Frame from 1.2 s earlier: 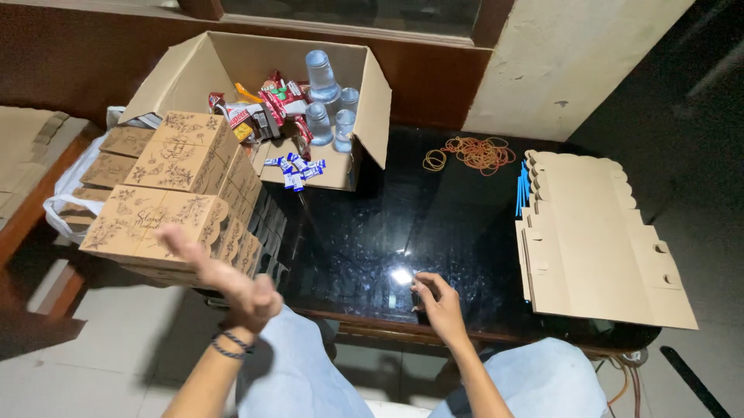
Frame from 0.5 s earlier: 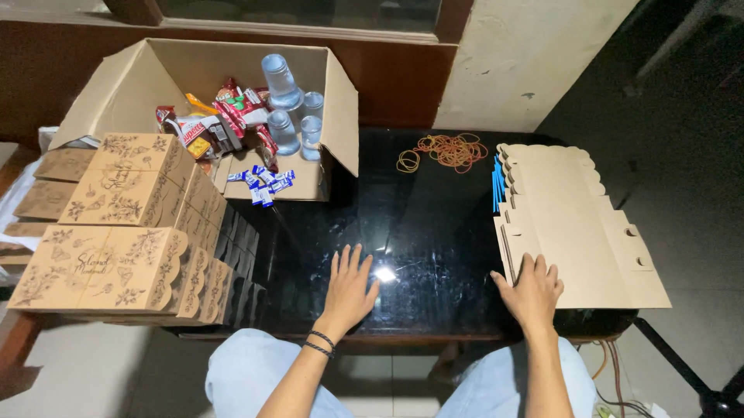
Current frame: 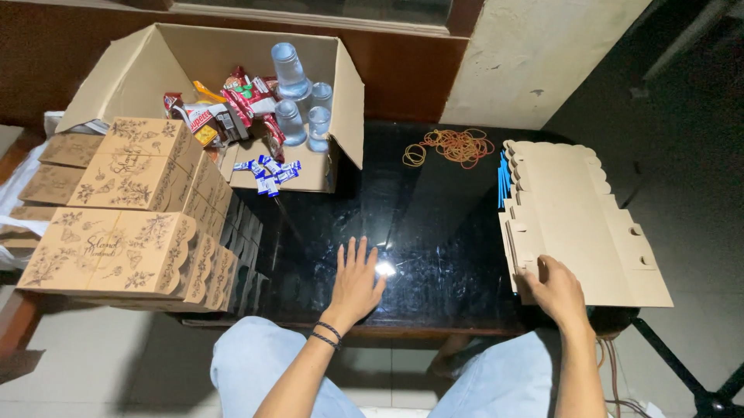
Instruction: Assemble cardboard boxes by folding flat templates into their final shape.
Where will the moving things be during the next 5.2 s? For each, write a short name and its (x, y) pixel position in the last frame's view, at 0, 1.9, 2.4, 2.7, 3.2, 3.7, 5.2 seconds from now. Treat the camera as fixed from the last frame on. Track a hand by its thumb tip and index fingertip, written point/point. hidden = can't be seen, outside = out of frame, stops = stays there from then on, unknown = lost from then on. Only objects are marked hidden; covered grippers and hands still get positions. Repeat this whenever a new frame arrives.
brown cardboard box template: (572, 221) (661, 160) (491, 209) (414, 233) stops
left hand: (384, 278)/(376, 252) (387, 274)/(378, 250) (385, 272)/(377, 251) (358, 269)/(357, 261) (356, 278)/(351, 256) (351, 275)/(340, 253) (364, 281)/(380, 274)
right hand: (523, 274)/(540, 258) outside (461, 263)/(450, 254) (392, 299)/(386, 297) (448, 293)/(459, 267) (480, 289)/(498, 280) (474, 289)/(460, 281)

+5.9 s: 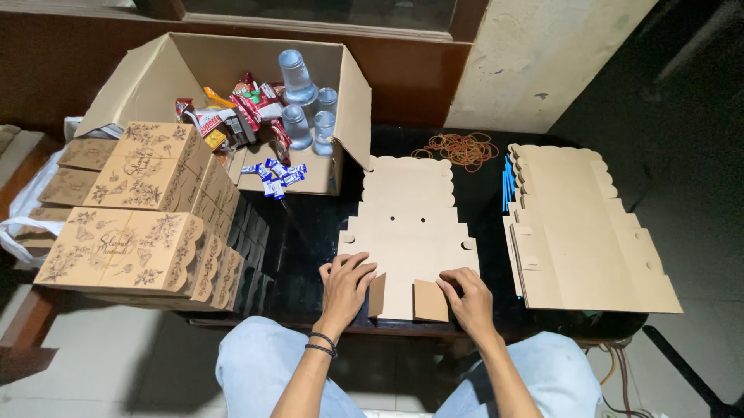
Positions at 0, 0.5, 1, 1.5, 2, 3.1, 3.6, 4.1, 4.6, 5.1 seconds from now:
left hand: (373, 273)/(376, 268) (375, 280)/(376, 266) (377, 302)/(372, 264) (377, 317)/(377, 282) (375, 290)/(369, 293) (370, 291)/(328, 262) (377, 296)/(347, 275) (365, 284)/(334, 261) (377, 300)/(358, 262) (381, 307)/(373, 250)
right hand: (439, 282)/(440, 277) (441, 287)/(437, 276) (440, 310)/(439, 277) (434, 307)/(438, 292) (432, 291)/(438, 297) (434, 294)/(481, 267) (434, 293)/(461, 274) (434, 295)/(452, 266) (430, 297)/(454, 254) (427, 301)/(443, 251)

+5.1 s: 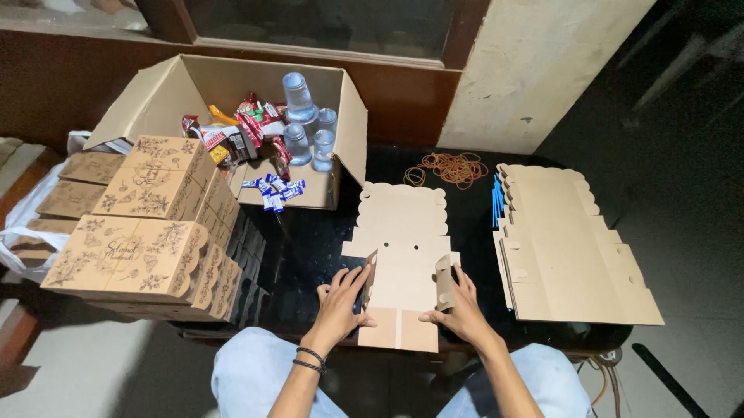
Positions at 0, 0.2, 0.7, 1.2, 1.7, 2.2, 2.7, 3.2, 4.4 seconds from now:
left hand: (374, 324)/(368, 267) (379, 328)/(373, 260) (380, 328)/(373, 257) (379, 325)/(372, 261) (375, 317)/(372, 270) (375, 313)/(364, 283) (374, 313)/(367, 300) (401, 314)/(384, 285) (376, 295)/(327, 267)
right hand: (421, 318)/(436, 268) (420, 324)/(437, 261) (421, 324)/(442, 266) (419, 321)/(434, 267) (422, 312)/(436, 281) (424, 307)/(430, 297) (422, 314)/(428, 307) (412, 303)/(412, 290) (416, 305)/(461, 277)

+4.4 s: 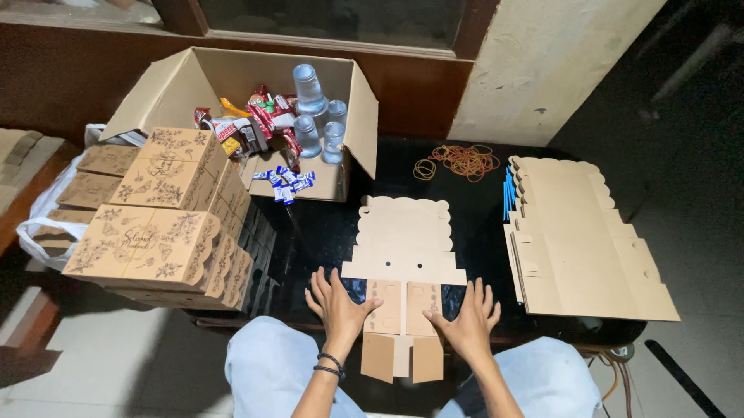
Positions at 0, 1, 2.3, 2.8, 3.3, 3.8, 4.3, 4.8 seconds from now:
left hand: (383, 300)/(333, 271) (378, 296)/(356, 260) (380, 292)/(347, 239) (375, 294)/(367, 241) (380, 293)/(365, 240) (381, 292)/(368, 244) (381, 288)/(373, 252) (379, 280)/(374, 267)
right hand: (424, 311)/(471, 282) (431, 304)/(464, 268) (427, 295)/(462, 259) (423, 306)/(444, 250) (423, 306)/(442, 251) (423, 302)/(441, 252) (428, 293)/(440, 257) (437, 292)/(440, 272)

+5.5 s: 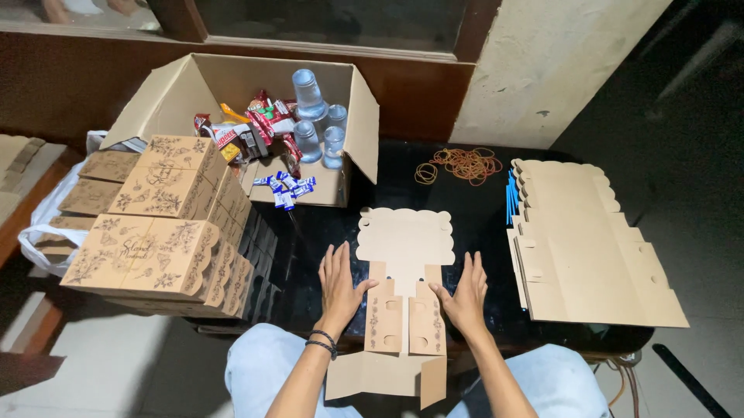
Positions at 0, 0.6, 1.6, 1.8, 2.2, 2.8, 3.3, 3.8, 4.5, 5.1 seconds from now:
left hand: (376, 283)/(346, 243) (374, 284)/(354, 246) (379, 284)/(344, 236) (378, 286)/(347, 243) (377, 280)/(357, 251) (381, 288)/(373, 230) (385, 289)/(382, 221) (387, 286)/(381, 226) (384, 276)/(381, 241) (385, 273)/(380, 255)
right hand: (431, 287)/(466, 254) (427, 289)/(451, 250) (426, 289)/(444, 249) (425, 294)/(444, 249) (427, 295)/(443, 244) (431, 300)/(444, 232) (434, 301)/(443, 227) (433, 296)/(442, 231) (433, 288)/(442, 244) (433, 282)/(440, 260)

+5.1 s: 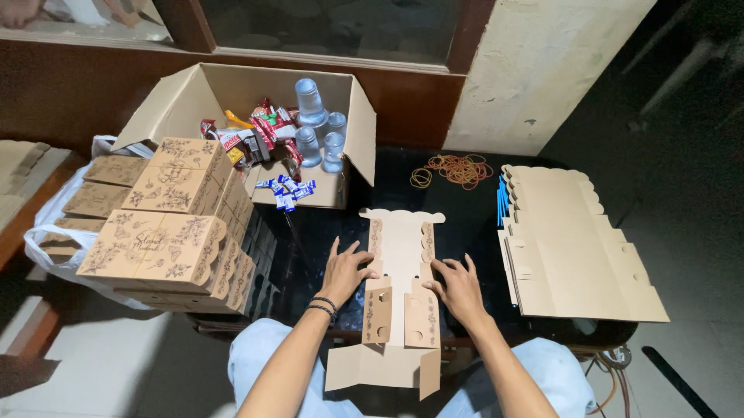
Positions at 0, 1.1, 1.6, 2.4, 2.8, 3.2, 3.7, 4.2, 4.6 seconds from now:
brown cardboard box template: (401, 288) (399, 270) stops
left hand: (378, 275)/(374, 258) (338, 305)/(316, 335) (360, 352)/(357, 330) (365, 351)/(362, 302) (349, 342)/(361, 305) (355, 325)/(356, 319) (357, 341)/(375, 321) (380, 313)/(368, 314) (377, 305)/(362, 291)
right hand: (425, 283)/(432, 262) (421, 327)/(445, 307) (426, 363)/(443, 348) (410, 358)/(408, 316) (416, 359)/(415, 312) (427, 356)/(415, 312) (435, 359)/(409, 318) (418, 319)/(422, 318) (418, 311)/(429, 295)

